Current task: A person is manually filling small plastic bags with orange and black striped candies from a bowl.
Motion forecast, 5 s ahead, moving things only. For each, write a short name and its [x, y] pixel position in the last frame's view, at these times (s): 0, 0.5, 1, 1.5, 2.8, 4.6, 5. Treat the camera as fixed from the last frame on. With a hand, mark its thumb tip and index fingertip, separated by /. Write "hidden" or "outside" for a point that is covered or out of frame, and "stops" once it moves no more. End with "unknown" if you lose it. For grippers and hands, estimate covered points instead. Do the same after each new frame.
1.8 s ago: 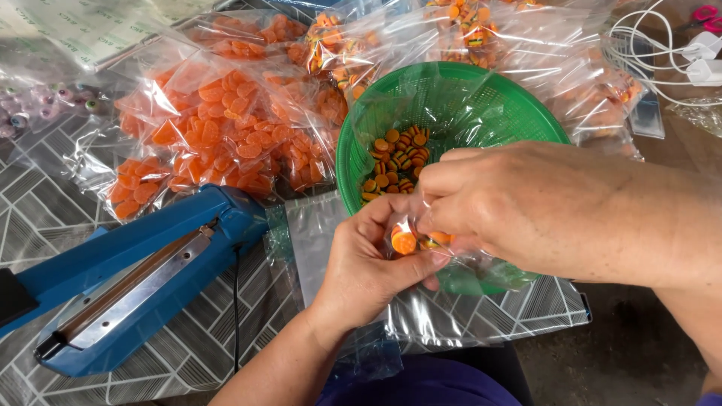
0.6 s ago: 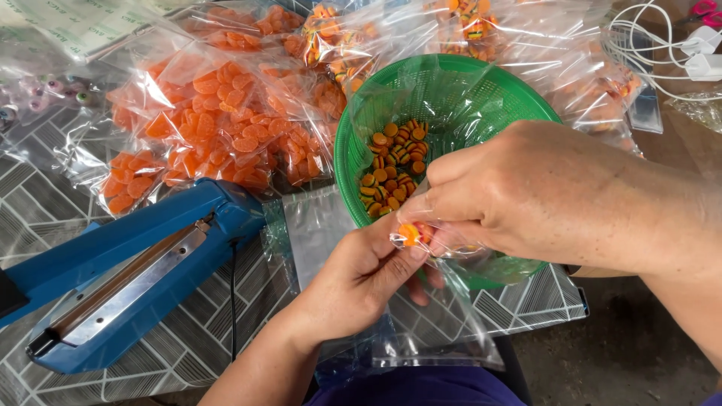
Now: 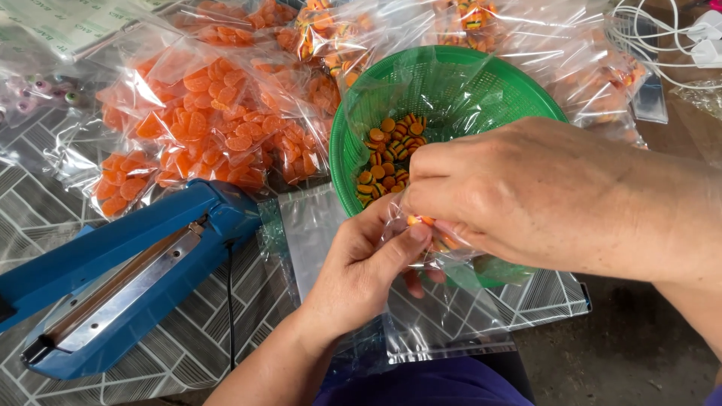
small clear plastic candy bag: [434, 271] [422, 253] [385, 218] [394, 220] [404, 227] [414, 30] outside
left hand: [425, 229]/[435, 230] [443, 273]/[451, 224] [399, 270]/[393, 187] [410, 264]/[405, 184] [424, 264]/[420, 192] [332, 197]/[315, 169] [308, 193]/[295, 168]
right hand: [441, 226]/[446, 219] [457, 257]/[386, 223] [506, 175]/[468, 168] [480, 171]/[474, 156] [454, 169]/[429, 150] outside outside

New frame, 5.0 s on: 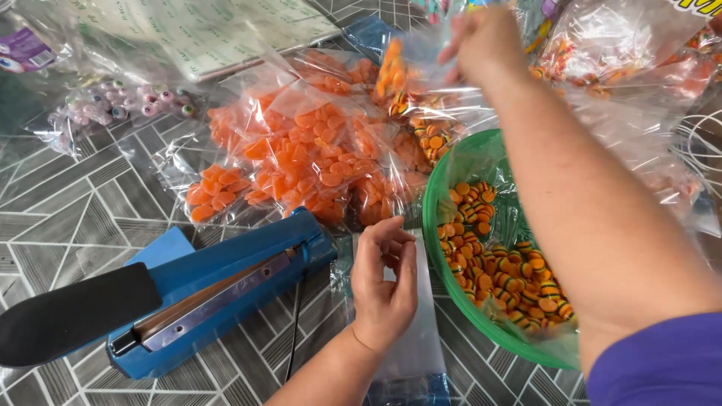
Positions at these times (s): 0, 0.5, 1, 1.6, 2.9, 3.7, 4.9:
small clear plastic candy bag: [415, 65] [406, 98] stops
small clear plastic candy bag: hidden hidden [395, 299] [398, 319] outside outside [478, 334]
left hand: [406, 247]/[401, 223] [379, 241]/[391, 229] [395, 381]/[405, 353] [408, 368]/[409, 355] [474, 391]/[483, 399] outside [501, 265]/[488, 307]
right hand: [465, 35]/[448, 31] [570, 245]/[561, 221] [719, 403]/[682, 365] outside/[705, 383] outside outside [541, 272]/[533, 264]

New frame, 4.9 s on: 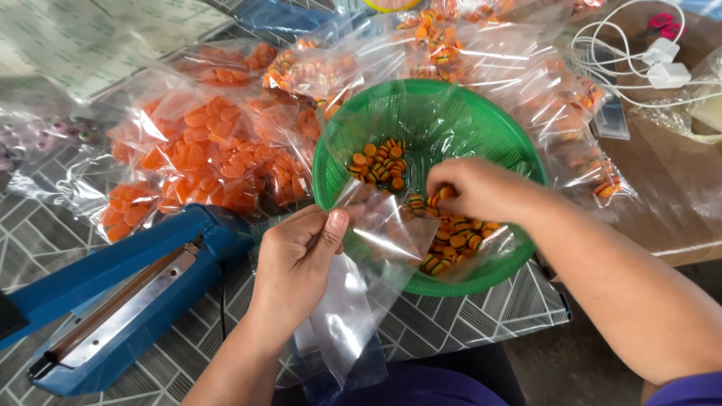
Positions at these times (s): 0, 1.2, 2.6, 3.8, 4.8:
small clear plastic candy bag: [363, 276] [393, 202] [400, 168] stops
handful of orange striped candies: [442, 197] [370, 223] [375, 196] [384, 203] hidden
handful of orange striped candies: hidden hidden hidden [485, 138] [404, 198]
left hand: [343, 208]/[350, 250] [388, 246]/[390, 189] [390, 214]/[376, 204] [409, 219]/[404, 166] [406, 221]/[404, 170]
right hand: [442, 209]/[434, 204] [459, 157]/[450, 150] [479, 154]/[463, 144] [491, 163]/[467, 124] [454, 95]/[449, 81]

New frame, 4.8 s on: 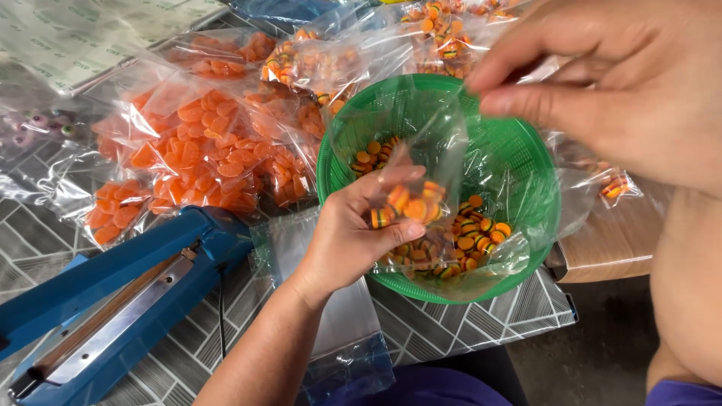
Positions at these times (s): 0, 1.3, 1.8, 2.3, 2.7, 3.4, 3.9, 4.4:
small clear plastic candy bag: [417, 175] [445, 240] [464, 227] [434, 278] [425, 254] [431, 285] [426, 272] [435, 260]
left hand: [421, 228]/[420, 174] [443, 278]/[447, 212] [420, 296]/[404, 214] [409, 372]/[443, 260] [426, 291]/[425, 284] [455, 290]/[419, 293] [417, 282]/[455, 267] [412, 306]/[435, 273]
right hand: [483, 96]/[478, 80] [427, 205]/[417, 212] [482, 218]/[439, 191] [396, 215]/[378, 199] [386, 206]/[376, 200] [375, 251]/[365, 247] [386, 211]/[378, 211] [396, 204]/[386, 199]

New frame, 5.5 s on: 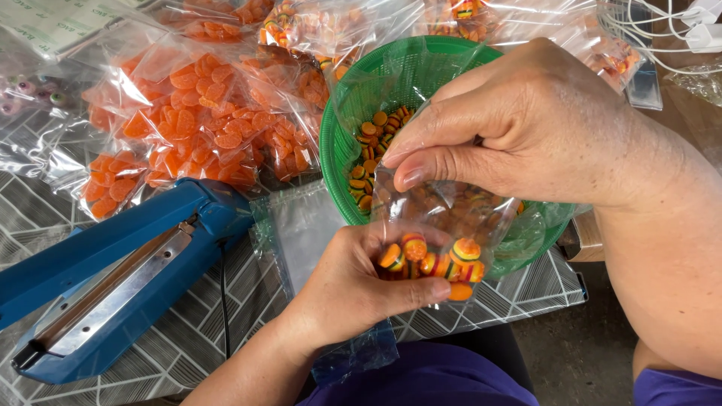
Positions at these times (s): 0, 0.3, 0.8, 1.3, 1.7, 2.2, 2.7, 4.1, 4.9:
small clear plastic candy bag: [438, 239] [438, 242] [433, 233] outside [328, 14] [292, 23] stops
small clear plastic candy bag: hidden hidden hidden hidden hidden hidden [315, 258] [398, 349] [403, 374]
left hand: [448, 295]/[453, 253] [444, 287]/[448, 255] [432, 283]/[423, 243] [307, 199]/[300, 183] [322, 200]/[315, 186] [295, 219]/[294, 217] [325, 334]/[333, 311] [369, 333]/[384, 339] [364, 345]/[381, 324]
right hand: [396, 176]/[385, 172] [394, 184]/[381, 173] [403, 181]/[376, 159] outside [319, 36]/[321, 26] [522, 248]/[492, 211] [617, 266]/[592, 249] [418, 340]/[414, 332] [493, 250]/[476, 238]

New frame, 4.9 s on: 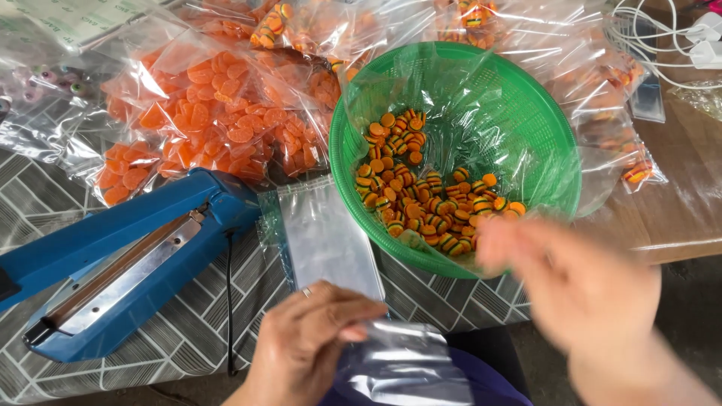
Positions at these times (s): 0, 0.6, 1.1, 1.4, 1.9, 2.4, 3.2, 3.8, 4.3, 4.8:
small clear plastic candy bag: [400, 363] [370, 299] [396, 245] [439, 228] [451, 200] [463, 207] [456, 207] [444, 209] stops
handful of orange striped candies: hidden [491, 208] [498, 165] [493, 139] [501, 87] [448, 96] [446, 108] [443, 106] [437, 119] [427, 127]
left hand: [365, 328]/[382, 310] [354, 235]/[374, 238] [389, 188]/[384, 224] [432, 170]/[443, 181] [413, 146]/[436, 128] [459, 190]/[455, 131] [460, 166]/[436, 93] [451, 162]/[432, 88] [455, 167]/[422, 73] [445, 156]/[427, 77]
right hand: [492, 243]/[476, 232] [504, 230]/[470, 201] [513, 172]/[491, 141] [502, 155]/[495, 108] [504, 102]/[501, 59] [447, 108]/[438, 67] [466, 112]/[440, 97] [453, 114]/[445, 90] [437, 115]/[443, 94] [428, 124]/[424, 111]

